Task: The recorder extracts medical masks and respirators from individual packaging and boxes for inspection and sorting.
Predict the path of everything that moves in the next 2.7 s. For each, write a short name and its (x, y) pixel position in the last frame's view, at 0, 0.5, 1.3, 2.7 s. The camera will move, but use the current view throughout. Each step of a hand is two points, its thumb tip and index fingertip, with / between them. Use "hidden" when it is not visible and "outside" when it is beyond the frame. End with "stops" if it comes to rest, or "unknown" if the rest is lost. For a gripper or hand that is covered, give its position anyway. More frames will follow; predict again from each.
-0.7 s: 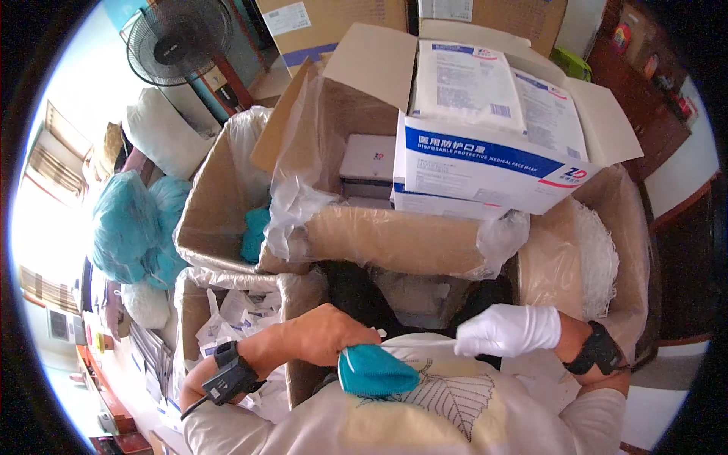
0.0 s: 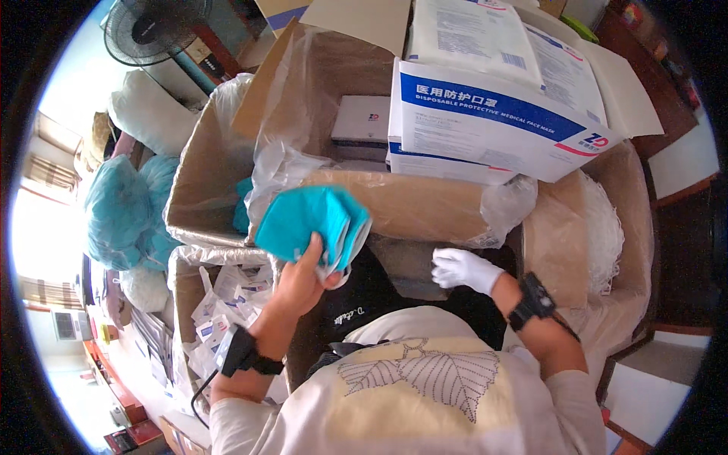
stack of teal respirator masks: (315, 225) (370, 194) (373, 183) (236, 199)
white elastic mask straps: (334, 278) (346, 268) (366, 252) (462, 264)
left hand: (315, 235)/(331, 240) (368, 206)/(384, 203) (334, 217)/(327, 185) (204, 181)/(232, 176)
right hand: (445, 254)/(433, 262) (375, 238)/(373, 191) (396, 212)/(380, 211) (441, 206)/(445, 184)

